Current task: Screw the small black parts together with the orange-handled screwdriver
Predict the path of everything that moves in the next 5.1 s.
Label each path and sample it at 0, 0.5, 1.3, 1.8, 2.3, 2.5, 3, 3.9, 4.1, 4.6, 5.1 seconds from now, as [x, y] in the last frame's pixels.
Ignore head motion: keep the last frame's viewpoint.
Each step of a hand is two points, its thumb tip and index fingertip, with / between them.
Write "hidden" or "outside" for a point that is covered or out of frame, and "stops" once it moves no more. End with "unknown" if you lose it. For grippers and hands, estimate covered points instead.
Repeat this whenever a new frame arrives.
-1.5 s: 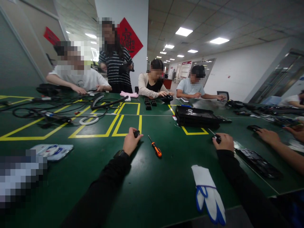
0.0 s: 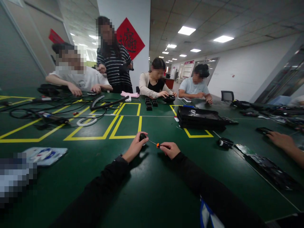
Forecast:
orange-handled screwdriver: [159, 146] [168, 144] [168, 149] [168, 150] [168, 148] stops
small black cylindrical part: [143, 137] [146, 141] [148, 145] stops
left hand: [147, 139]/[148, 135] [149, 138]/[149, 137] [147, 137]/[152, 140] stops
right hand: [160, 147]/[158, 149] [163, 142]/[164, 141] [163, 149]/[162, 147] [163, 150]/[162, 148] [164, 147]/[163, 142] [164, 148]/[164, 145] [165, 144]/[164, 142] [165, 145]/[161, 145] [165, 146]/[163, 144] [166, 143]/[164, 142] [165, 143]/[164, 143]

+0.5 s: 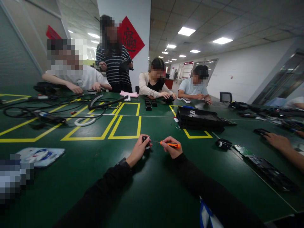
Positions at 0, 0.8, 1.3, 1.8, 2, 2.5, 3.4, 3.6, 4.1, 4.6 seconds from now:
right hand: [163, 143]/[165, 142] [163, 150]/[163, 147] [164, 151]/[162, 148] [164, 147]/[163, 143] [164, 149]/[164, 145] [165, 145]/[164, 142] [166, 146]/[161, 145] [165, 147]/[163, 144] [166, 144]/[164, 143] [165, 144]/[164, 143]

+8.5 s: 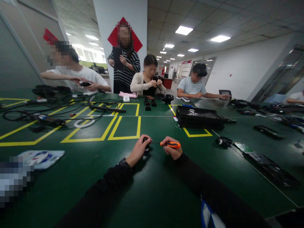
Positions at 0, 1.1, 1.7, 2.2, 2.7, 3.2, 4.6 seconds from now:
right hand: [163, 147]/[163, 145] [165, 143]/[165, 142] [164, 146]/[163, 145] [165, 145]/[164, 143] [163, 144]/[162, 141] [166, 141]/[163, 140] [162, 144]/[163, 142]

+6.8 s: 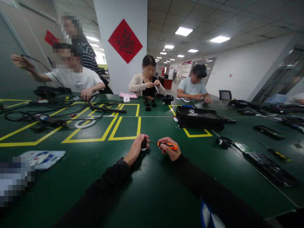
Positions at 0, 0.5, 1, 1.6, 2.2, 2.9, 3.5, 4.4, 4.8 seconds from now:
left hand: [144, 135]/[148, 137] [144, 135]/[148, 138] [146, 137]/[150, 139] [144, 136]/[149, 139] [146, 136]/[149, 140] [146, 136]/[149, 139] [150, 139]/[149, 139] stops

